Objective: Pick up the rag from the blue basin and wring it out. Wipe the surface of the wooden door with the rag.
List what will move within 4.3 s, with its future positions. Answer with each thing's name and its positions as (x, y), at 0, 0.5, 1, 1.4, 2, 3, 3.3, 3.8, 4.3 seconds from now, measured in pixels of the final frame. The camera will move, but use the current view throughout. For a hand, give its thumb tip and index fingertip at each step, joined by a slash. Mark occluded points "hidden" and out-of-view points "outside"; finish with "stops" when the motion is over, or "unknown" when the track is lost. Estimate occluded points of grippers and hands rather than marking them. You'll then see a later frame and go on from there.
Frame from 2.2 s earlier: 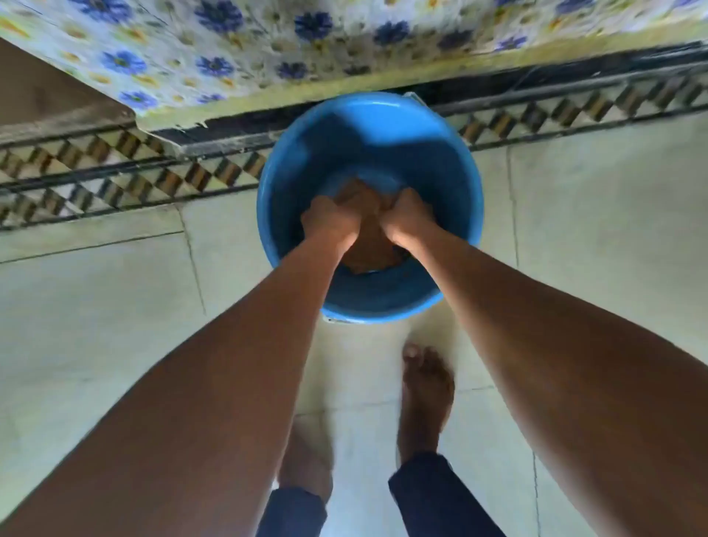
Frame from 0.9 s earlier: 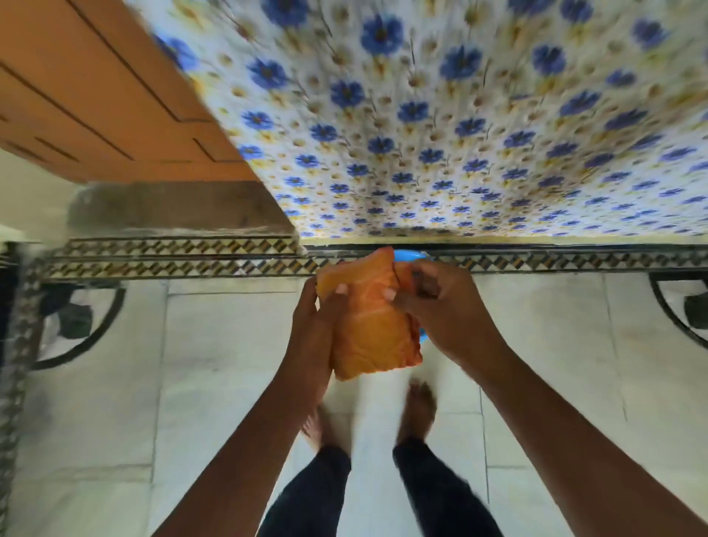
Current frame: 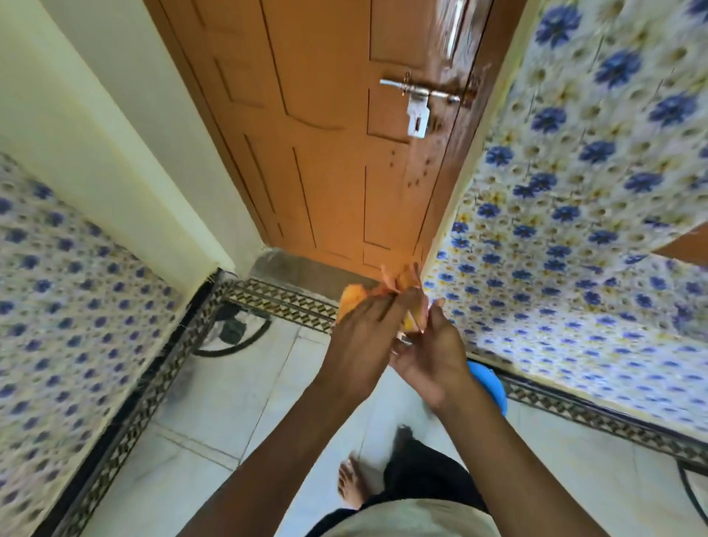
orange patterned rag: (384, 299) (373, 228) (392, 135) (447, 48) (453, 4) outside (448, 27) (465, 3) outside
left hand: (390, 328)/(413, 289) (348, 225)/(342, 210) (334, 117)/(338, 105) (378, 10)/outside outside outside stops
right hand: (430, 295)/(396, 300) (374, 231)/(385, 227) (397, 133)/(404, 128) (439, 55)/(440, 38) (425, 35)/(441, 1) outside (436, 39)/(457, 25) (442, 24)/(466, 1) (439, 20)/outside

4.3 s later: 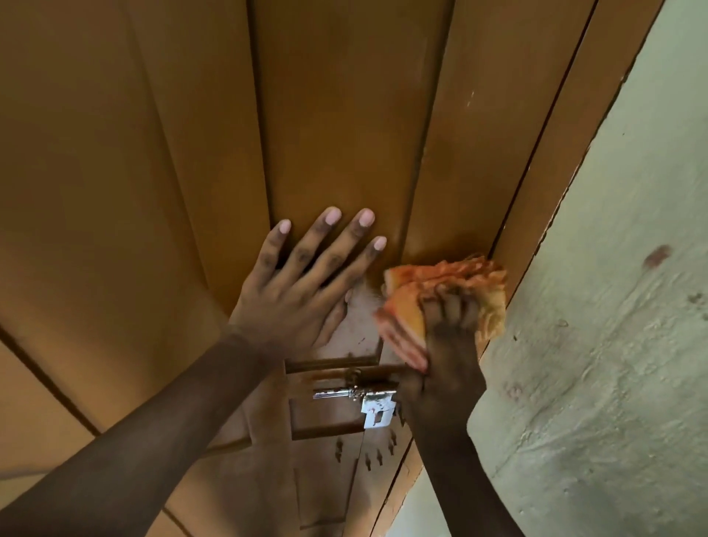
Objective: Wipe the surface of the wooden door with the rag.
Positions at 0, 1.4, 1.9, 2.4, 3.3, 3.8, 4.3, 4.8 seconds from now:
orange patterned rag: (440, 304) (441, 348) (442, 343) (443, 337) (419, 357) (411, 381) (399, 390) (332, 390)
left hand: (346, 286)/(368, 231) (347, 285)/(367, 233) (347, 287)/(368, 234) (347, 288)/(366, 234) (345, 286)/(368, 236) (345, 286)/(368, 237) (300, 333)/(330, 295) (283, 352)/(298, 313)
right hand: (417, 332)/(434, 294) (417, 362)/(425, 348) unknown

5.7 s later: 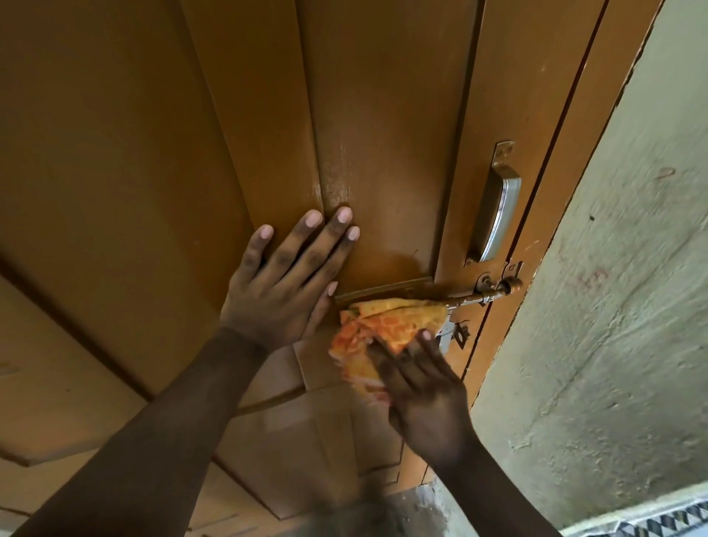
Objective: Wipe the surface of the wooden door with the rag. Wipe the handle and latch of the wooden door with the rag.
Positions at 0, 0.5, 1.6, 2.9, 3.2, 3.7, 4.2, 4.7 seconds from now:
orange patterned rag: (383, 338) (432, 363) (446, 309) (460, 308) (455, 313) (471, 310) (457, 311) (456, 318)
left hand: (330, 276)/(345, 223) (331, 275)/(346, 221) (375, 254)/(401, 202) (366, 324)/(385, 307) (378, 323)/(385, 319) (374, 322)/(382, 310) (394, 316)/(387, 319) (396, 319)/(391, 320)
right hand: (382, 377)/(376, 339) (464, 340)/(448, 337) (418, 337)/(436, 293) (452, 349)/(457, 296) (443, 352)/(449, 301) (461, 351)/(474, 297) (448, 342)/(447, 296) (449, 354)/(447, 306)

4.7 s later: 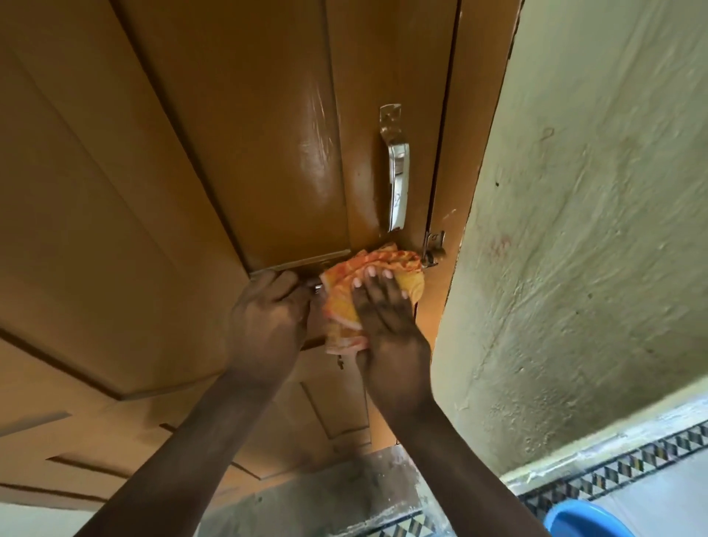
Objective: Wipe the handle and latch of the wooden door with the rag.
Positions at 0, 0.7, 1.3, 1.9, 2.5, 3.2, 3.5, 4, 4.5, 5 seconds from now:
orange patterned rag: (371, 290) (422, 251) (408, 278) (360, 313) (358, 321) (360, 323) (354, 338) (388, 339) (362, 375) (394, 323)
left hand: (307, 294)/(308, 294) (298, 315)/(309, 304) (293, 316)/(306, 310) (315, 301)/(308, 308) (295, 301)/(306, 303) (298, 298)/(305, 296) (295, 304)/(303, 305) (298, 309)/(307, 307) (297, 303)/(305, 304) (299, 301)/(308, 299)
right hand: (362, 325)/(363, 279) (422, 265)/(438, 235) (402, 294)/(421, 265) (345, 342)/(352, 307) (350, 341)/(362, 315) (358, 343)/(371, 313) (359, 357)/(367, 327) (408, 337)/(405, 332) (385, 364)/(379, 362) (397, 318)/(403, 314)

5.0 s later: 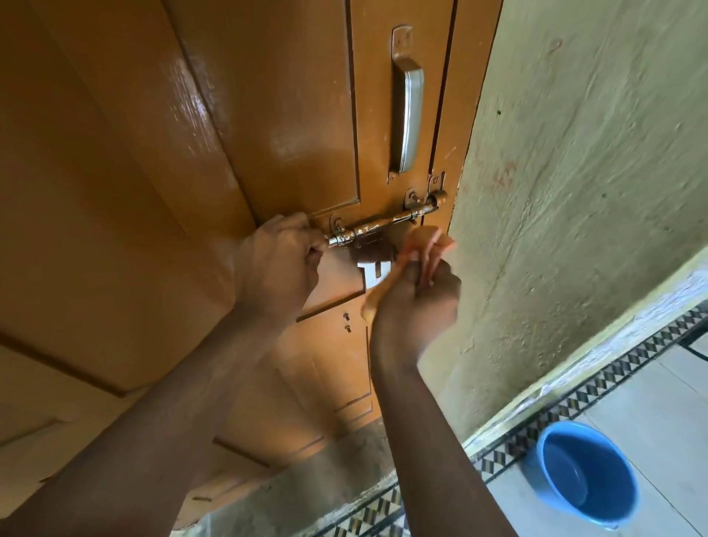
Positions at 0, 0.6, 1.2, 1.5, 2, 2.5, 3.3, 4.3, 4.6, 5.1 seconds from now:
orange patterned rag: (413, 264) (378, 255) (378, 256) (375, 253) (362, 280) (390, 252) (337, 245) (396, 227) (404, 215) (381, 233)
left hand: (313, 258)/(323, 253) (313, 258)/(319, 254) (316, 249)/(321, 248) (318, 247)/(322, 249) (313, 250)/(320, 251) (308, 257)/(319, 244) (285, 243)/(277, 185) (296, 248)/(294, 196) (292, 266)/(318, 220) (295, 254)/(324, 225)
right hand: (417, 257)/(420, 255) (347, 273)/(377, 262) (359, 277)/(374, 257) (355, 270)/(370, 251) (348, 300)/(358, 279) (378, 272)/(390, 247) (326, 292)/(325, 239) (388, 253)/(387, 219) (391, 243)/(404, 206) (368, 267)/(376, 222)

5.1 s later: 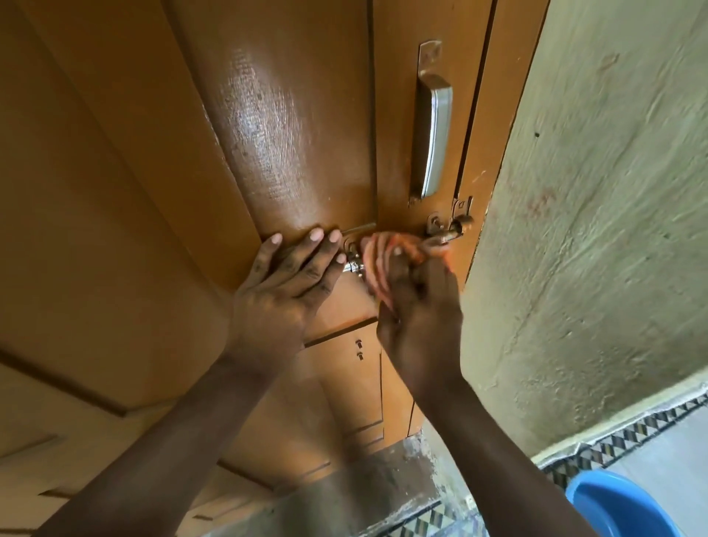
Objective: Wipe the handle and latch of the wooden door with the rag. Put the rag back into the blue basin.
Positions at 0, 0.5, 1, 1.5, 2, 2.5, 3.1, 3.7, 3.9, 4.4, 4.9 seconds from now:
orange patterned rag: (398, 260) (421, 255) (402, 273) (396, 307) (386, 294) (382, 293) (371, 343) (425, 426) (449, 534) outside outside
left hand: (305, 278)/(337, 249) (312, 278)/(339, 252) (316, 275)/(337, 251) (315, 273)/(338, 251) (316, 273)/(336, 251) (315, 278)/(337, 251) (309, 280)/(336, 250) (331, 394)/(345, 418) outside outside outside
right hand: (383, 296)/(394, 248) (420, 277)/(433, 237) (380, 293)/(402, 256) (395, 320)/(405, 305) (377, 309)/(396, 282) (370, 307)/(386, 279) (383, 343)/(383, 327) (480, 434)/(446, 381) (503, 517)/(471, 495) outside/(518, 526) outside

